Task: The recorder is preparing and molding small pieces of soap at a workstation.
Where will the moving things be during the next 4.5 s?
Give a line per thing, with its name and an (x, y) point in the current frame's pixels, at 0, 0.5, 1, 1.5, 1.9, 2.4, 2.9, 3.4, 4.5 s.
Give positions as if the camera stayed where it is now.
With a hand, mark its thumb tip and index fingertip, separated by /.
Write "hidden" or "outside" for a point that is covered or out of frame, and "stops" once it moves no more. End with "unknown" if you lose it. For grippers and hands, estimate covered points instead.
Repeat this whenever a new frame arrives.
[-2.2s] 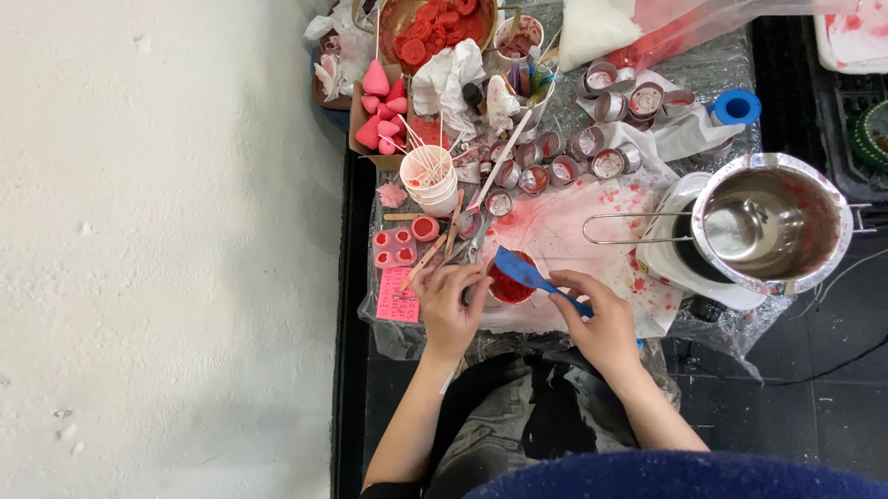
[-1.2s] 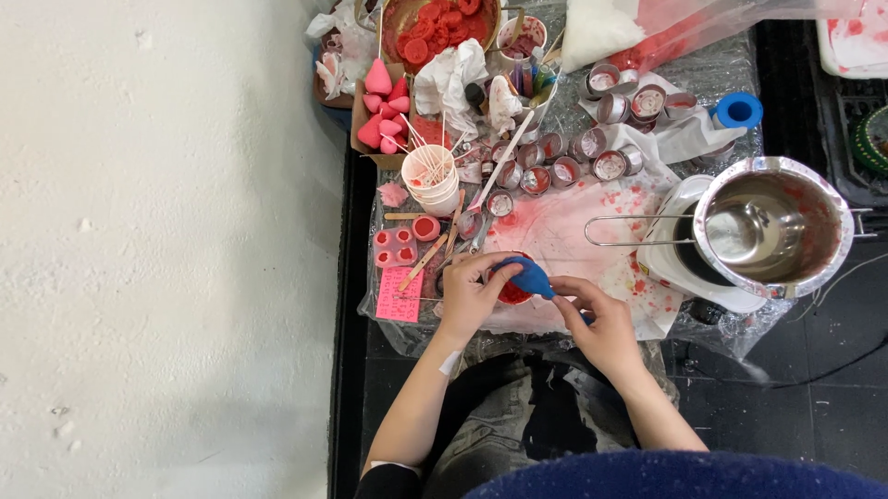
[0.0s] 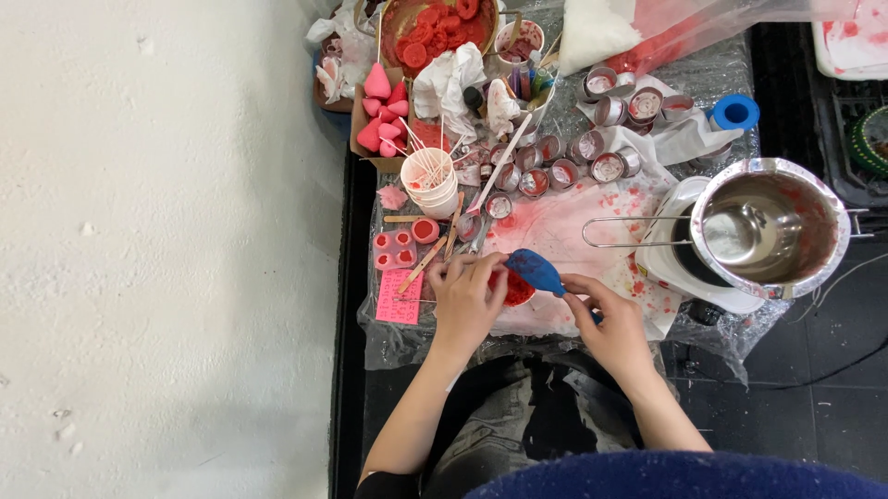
blue silicone spatula: (558, 288) (554, 292) (552, 294) (560, 294) (566, 292) (579, 288) (596, 301) (600, 294) (581, 293)
steel melting pot with wire handle: (770, 229) (770, 229) (770, 229) (770, 229) (770, 229) (770, 229) (770, 229) (691, 176) (378, 245)
left hand: (505, 276)/(503, 257) (523, 279)/(510, 267) (509, 260)/(507, 258) (516, 283)/(509, 275) (501, 260)/(503, 251) (500, 270)/(494, 267) (649, 269)/(649, 176) (599, 226)/(588, 154) (362, 312)/(301, 269)
right hand: (566, 299)/(563, 277) (559, 305)/(564, 288) (550, 307)/(556, 285) (552, 306)/(556, 287) (554, 305)/(558, 286) (563, 304)/(571, 283) (563, 308)/(572, 293) (566, 308)/(573, 291) (573, 303)/(586, 279)

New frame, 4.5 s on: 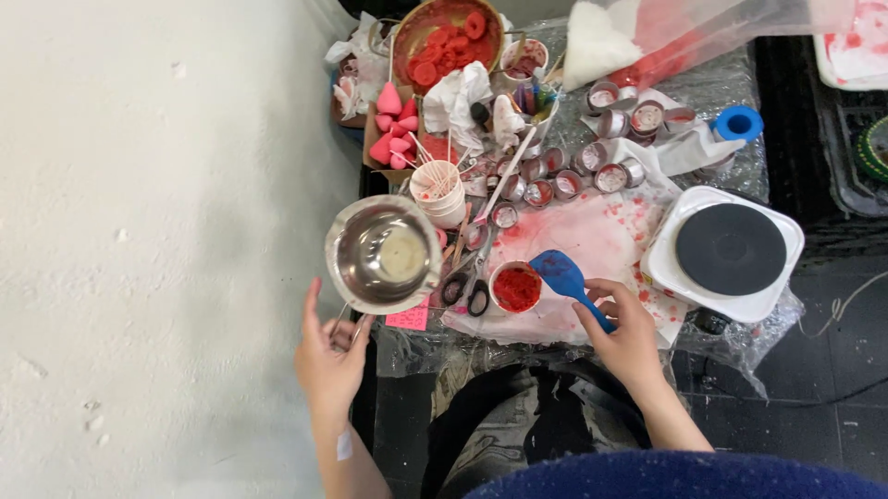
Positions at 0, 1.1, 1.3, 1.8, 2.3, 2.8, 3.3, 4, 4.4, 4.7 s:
blue silicone spatula: (579, 294) (579, 284) (573, 284) (562, 328) stops
steel melting pot with wire handle: (384, 254) (365, 268) (365, 266) (368, 267) (370, 269) (380, 272) (382, 272) (389, 273) stops
left hand: (370, 320)/(312, 279) (358, 328)/(300, 295) (359, 327)/(298, 293) (362, 329)/(302, 295) (364, 329)/(305, 295) (371, 331)/(314, 295) (370, 335)/(315, 294) (376, 334)/(322, 292) stops
right hand: (575, 308)/(588, 283) (594, 296)/(611, 267) (590, 290)/(608, 269) (581, 264)/(574, 248) (568, 251)/(569, 247) (546, 260)/(549, 256) (541, 254)/(545, 249) (555, 246)/(562, 245) (544, 259)/(551, 259) (557, 267)/(560, 264)

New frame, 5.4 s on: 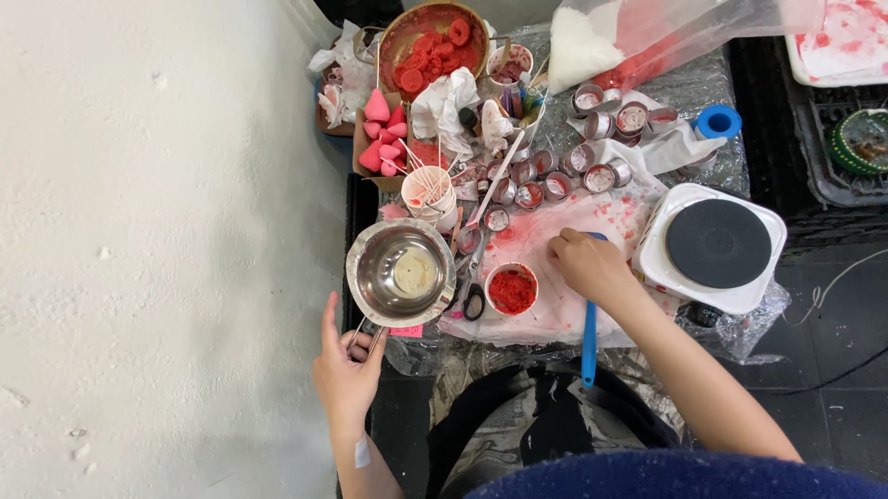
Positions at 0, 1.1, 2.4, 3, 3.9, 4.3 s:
blue silicone spatula: (591, 310) (591, 310) (591, 310) (595, 283) (417, 297) (420, 298)
steel melting pot with wire handle: (400, 272) (405, 271) (406, 273) (399, 271) (337, 298) (348, 290)
left hand: (384, 333)/(331, 293) (388, 331)/(335, 291) (389, 334)/(336, 292) (383, 333)/(328, 292) (336, 361)/(266, 338) (345, 352)/(278, 324)
right hand: (554, 255)/(560, 254) (567, 286)/(574, 279) (581, 276)/(558, 239) (587, 303)/(603, 285) (452, 289)/(441, 281) (519, 325)/(490, 269)

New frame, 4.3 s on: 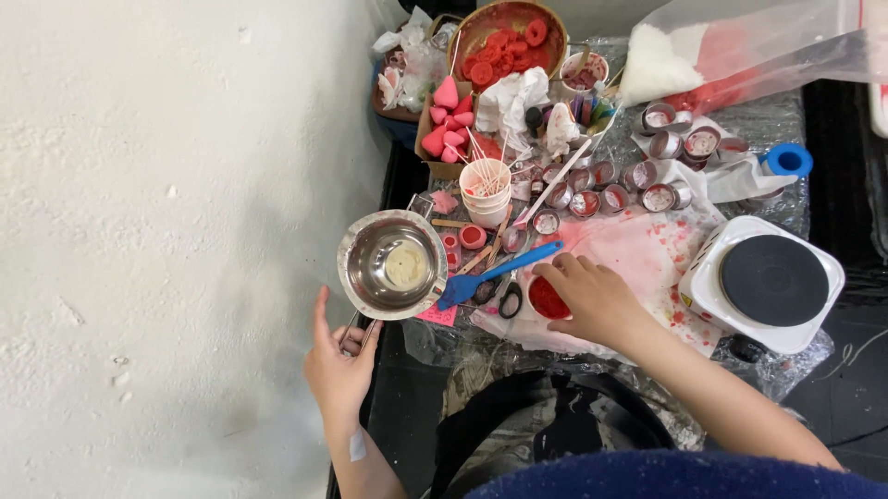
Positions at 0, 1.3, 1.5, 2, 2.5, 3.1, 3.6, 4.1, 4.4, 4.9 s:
steel melting pot with wire handle: (393, 265) (509, 234) (620, 215) outside outside outside outside (654, 176) (558, 217) (538, 238)
paper cup of bright red shavings: (549, 297) (581, 153) stops
white tissue sheet: hidden hidden outside outside outside outside outside (812, 260) (597, 306) (608, 288)
left hand: (380, 325)/(320, 286) (461, 293)/(426, 226) (556, 260)/(533, 184) (837, 239)/(882, 154) outside outside (818, 218)/(850, 121) (581, 244)/(538, 162) (508, 286)/(452, 217) (492, 309)/(434, 241)
right hand: (554, 329)/(535, 267) (624, 200)/(627, 157) (770, 202)/(778, 170) outside outside outside outside (801, 280)/(836, 265) (614, 319)/(609, 298) (619, 300)/(619, 297)

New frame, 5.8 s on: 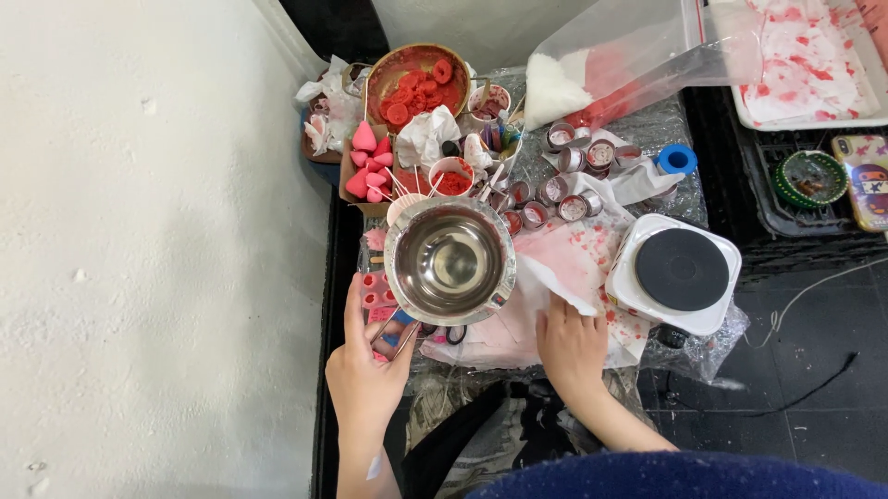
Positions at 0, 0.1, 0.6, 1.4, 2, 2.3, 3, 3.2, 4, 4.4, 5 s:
steel melting pot with wire handle: (450, 261) (449, 259) (455, 261) (520, 277) (546, 278) stops
white tissue sheet: (547, 288) (545, 281) (564, 266) (549, 341) stops
left hand: (419, 328)/(354, 273) (418, 329)/(353, 273) (424, 329)/(358, 274) (478, 330)/(437, 264) (503, 324)/(489, 296) (535, 291)/(521, 289) (510, 282)/(494, 286) (530, 291)/(523, 278) (499, 332)/(484, 292) stops
right hand: (541, 318)/(548, 299) (531, 319)/(541, 297) (545, 292)/(539, 270) (581, 342)/(580, 327) (619, 304)/(621, 292) (616, 304)/(616, 292) (609, 302)/(611, 290) (610, 302)/(610, 291) (585, 333)/(583, 324) (609, 324)/(606, 319) (597, 316)/(592, 311)

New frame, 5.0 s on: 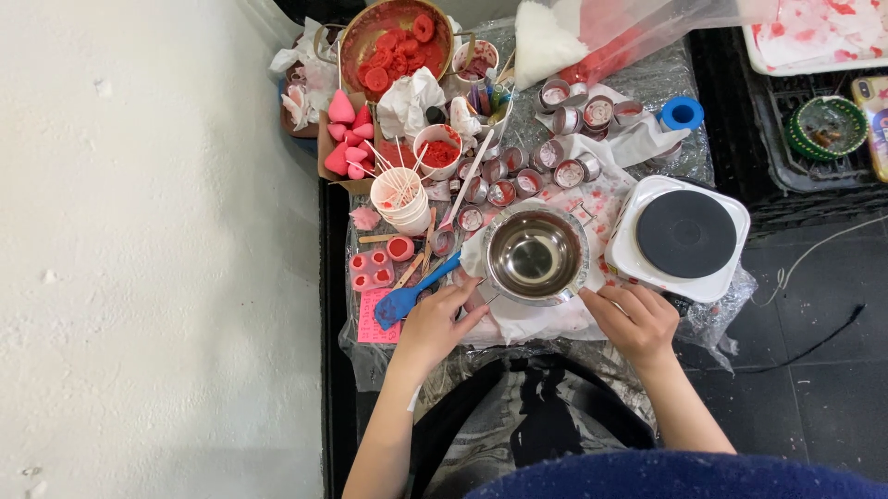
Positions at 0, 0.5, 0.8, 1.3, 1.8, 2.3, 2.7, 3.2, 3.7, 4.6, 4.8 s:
left hand: (486, 312)/(478, 277) (479, 310)/(474, 277) (463, 311)/(445, 271) (394, 312)/(377, 287) (371, 318)/(365, 309) (394, 305)/(388, 296) (405, 281)/(383, 254) (407, 273)/(389, 253) (399, 268)/(391, 266) (443, 246)/(431, 251) (428, 288)/(424, 271)
right hand: (591, 294)/(585, 289) (597, 279)/(606, 282) (547, 254)/(552, 253) (418, 254)/(414, 246) (400, 264)/(401, 255) (442, 183)/(444, 175) (437, 145)/(436, 143) (435, 148)/(434, 141) (450, 162)/(451, 155) (549, 266)/(541, 250) (582, 268)/(546, 239)

